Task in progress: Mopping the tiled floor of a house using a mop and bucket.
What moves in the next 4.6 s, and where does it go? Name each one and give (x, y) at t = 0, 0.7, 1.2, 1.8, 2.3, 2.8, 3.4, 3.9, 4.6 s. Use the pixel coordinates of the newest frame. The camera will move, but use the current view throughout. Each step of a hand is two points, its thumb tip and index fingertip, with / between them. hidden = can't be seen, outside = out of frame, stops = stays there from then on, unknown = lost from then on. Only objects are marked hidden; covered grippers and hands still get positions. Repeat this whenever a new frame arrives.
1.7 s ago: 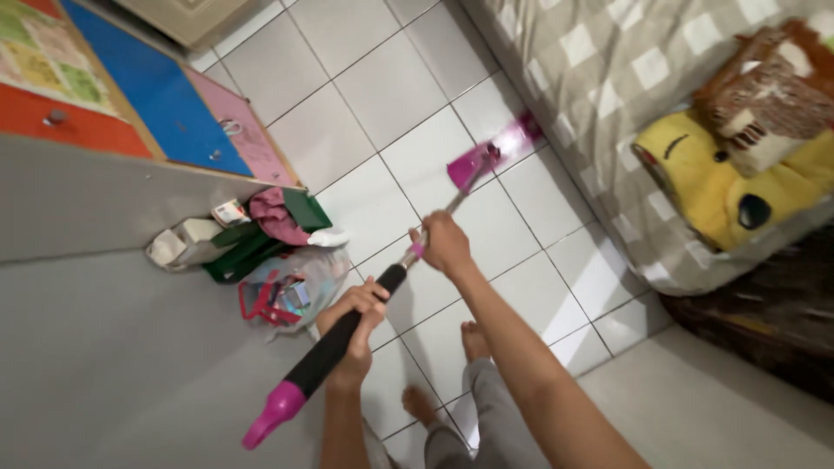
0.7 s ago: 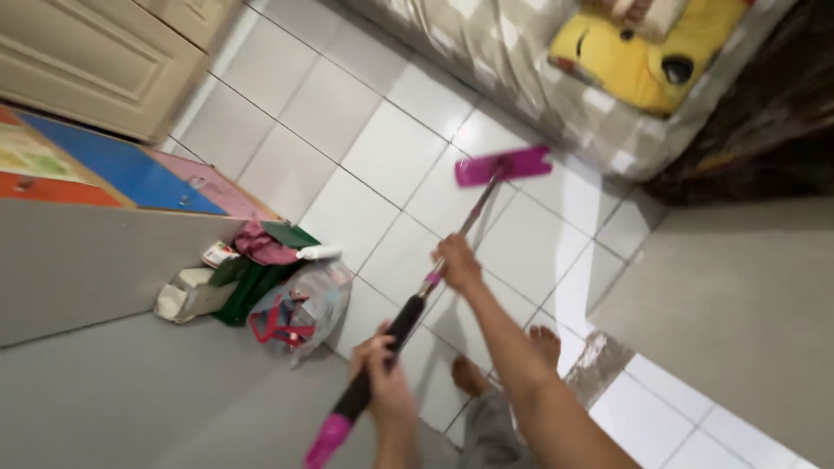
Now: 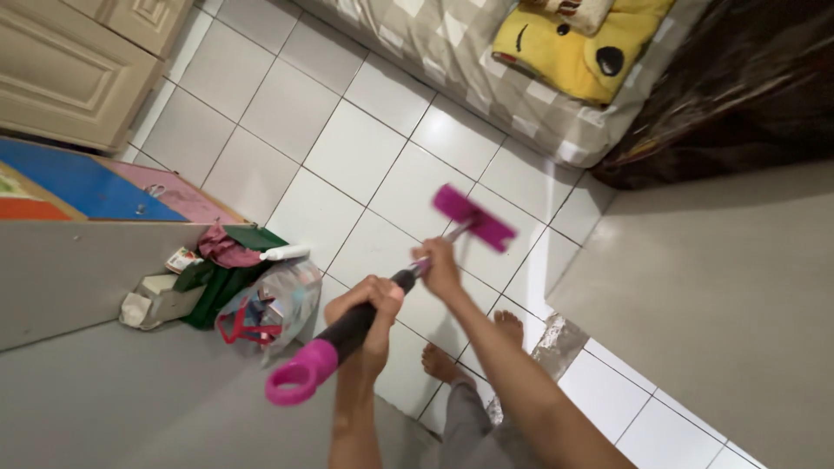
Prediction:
pink flat mop with black grip: (438, 251) (530, 228) (456, 282) (514, 327) (349, 375) outside outside outside outside
left hand: (397, 294)/(387, 317) (474, 286)/(476, 287) (454, 329)/(451, 338) (496, 435)/(492, 429) outside outside outside outside outside
right hand: (417, 252)/(423, 254) (493, 261)/(498, 259) (433, 299)/(441, 299) (497, 330)/(506, 297) (365, 378)/(369, 353) (341, 466)/(347, 445) outside outside outside

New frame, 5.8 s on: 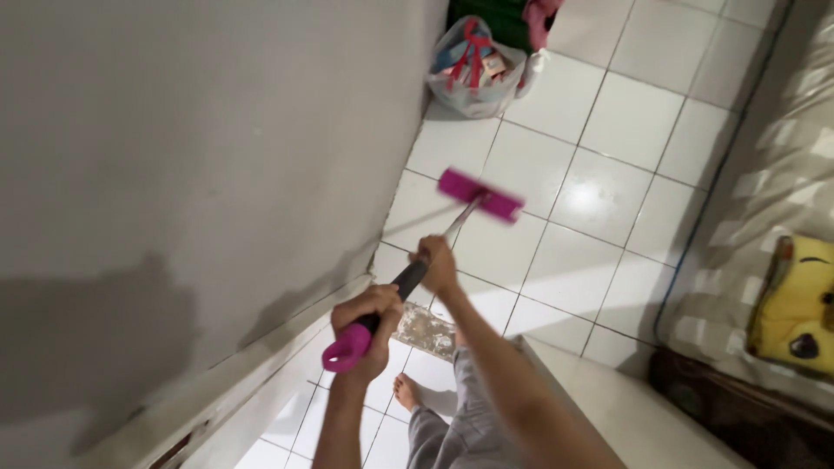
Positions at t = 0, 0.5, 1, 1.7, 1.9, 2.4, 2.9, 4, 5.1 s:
pink flat mop with black grip: (448, 234) (492, 198) (499, 253) (538, 283) (517, 325) (508, 332) (598, 358) (607, 332) (599, 324)
left hand: (402, 307)/(393, 318) (446, 293)/(442, 297) (481, 319)/(463, 320) (464, 345)/(458, 343) (467, 387)/(460, 384) (450, 415)/(441, 417) (541, 393)/(538, 392) (535, 345)/(531, 360) (585, 376)/(570, 396)
right hand: (411, 257)/(422, 258) (451, 234)/(457, 232) (459, 251)/(464, 246) (490, 285)/(493, 279) (482, 296)/(484, 299) (459, 316)/(463, 316) (542, 325)/(547, 332) (548, 307)/(551, 308) (538, 299)/(544, 308)

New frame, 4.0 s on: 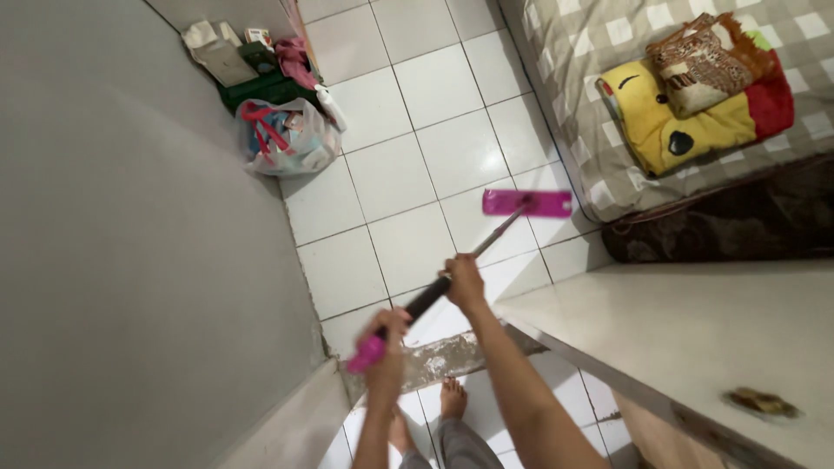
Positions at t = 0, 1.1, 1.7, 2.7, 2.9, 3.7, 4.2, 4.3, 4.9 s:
pink flat mop with black grip: (477, 253) (438, 253) (483, 229) (458, 305) (463, 310) (280, 396) (378, 351) (389, 346) (293, 433)
left hand: (397, 312)/(404, 327) (401, 306)/(399, 333) (431, 293)/(424, 309) (401, 395)/(398, 403) (398, 402)/(394, 418) outside outside (311, 465)/outside outside
right hand: (441, 270)/(443, 269) (412, 270)/(422, 274) (453, 255)/(461, 255) (441, 315)/(442, 306) (439, 322)/(450, 321) (285, 425)/(300, 412) (376, 368)/(380, 363) (383, 345)/(388, 341) (296, 424)/(298, 415)

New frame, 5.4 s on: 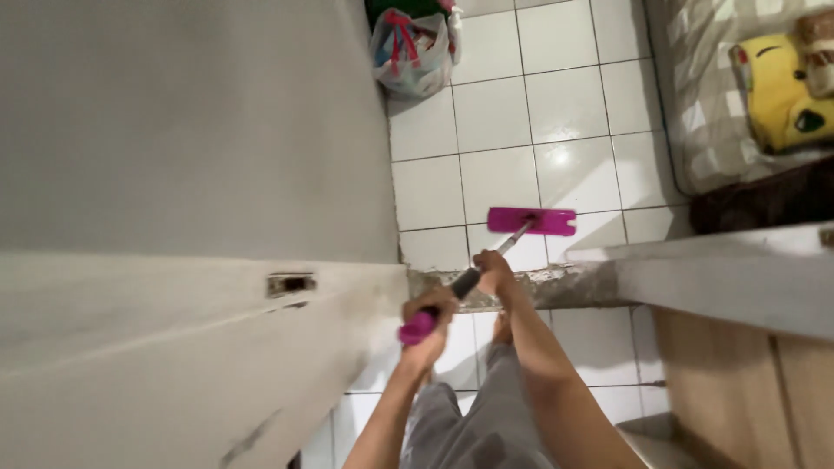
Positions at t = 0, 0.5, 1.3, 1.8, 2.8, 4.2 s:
pink flat mop with black grip: (502, 249) (424, 299) (523, 310) (466, 323) (488, 361) (393, 403)
left hand: (448, 299)/(449, 305) (432, 363)/(424, 373) (480, 327)/(476, 337) (440, 376)/(439, 369) (407, 417)/(421, 436) outside
right hand: (467, 273)/(474, 273) (428, 285)/(426, 292) (502, 304)/(505, 298) (444, 301)/(458, 292) (459, 361)/(460, 359) (414, 359)/(415, 358)

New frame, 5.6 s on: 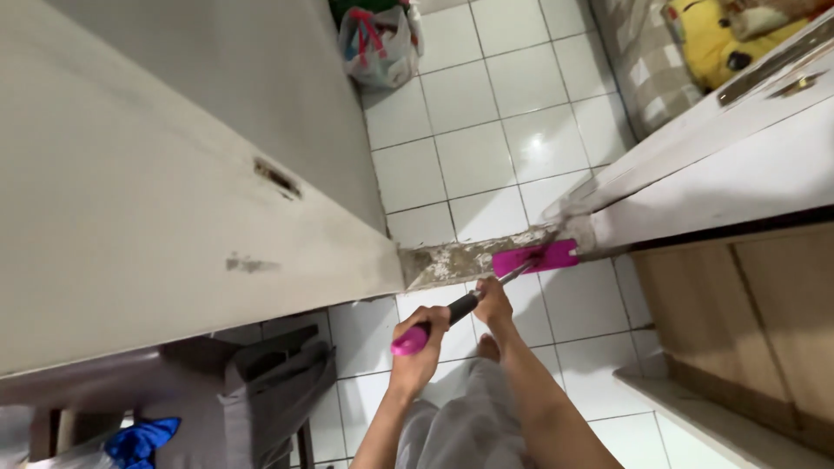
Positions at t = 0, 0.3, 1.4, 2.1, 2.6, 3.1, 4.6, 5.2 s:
pink flat mop with black grip: (499, 283) (425, 300) (400, 423) outside outside outside outside outside
left hand: (440, 317)/(442, 323) (373, 346)/(376, 355) (395, 453)/(382, 440) outside outside outside outside outside
right hand: (470, 295)/(476, 294) (406, 306)/(414, 301) (395, 408)/(396, 400) outside outside outside outside outside

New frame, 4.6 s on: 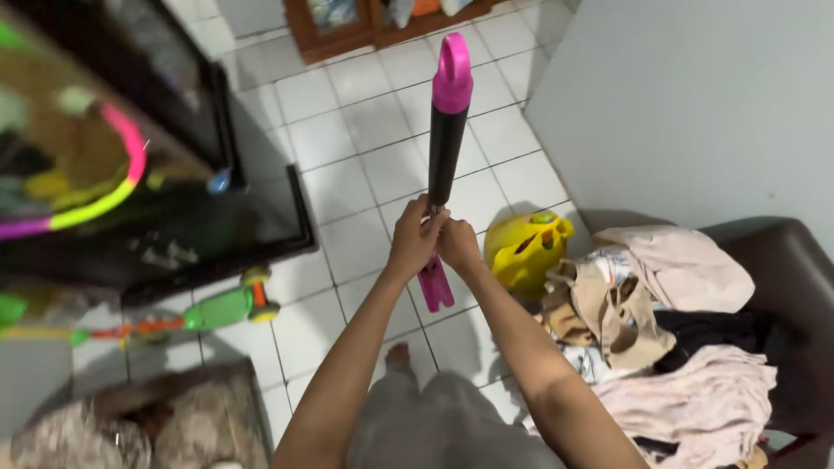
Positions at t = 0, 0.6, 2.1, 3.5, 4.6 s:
pink flat mop with black grip: (435, 215) outside outside outside outside
left hand: (447, 209)/(441, 199) outside outside outside outside
right hand: (436, 229)/(434, 225) (492, 18)/(488, 24) outside outside outside

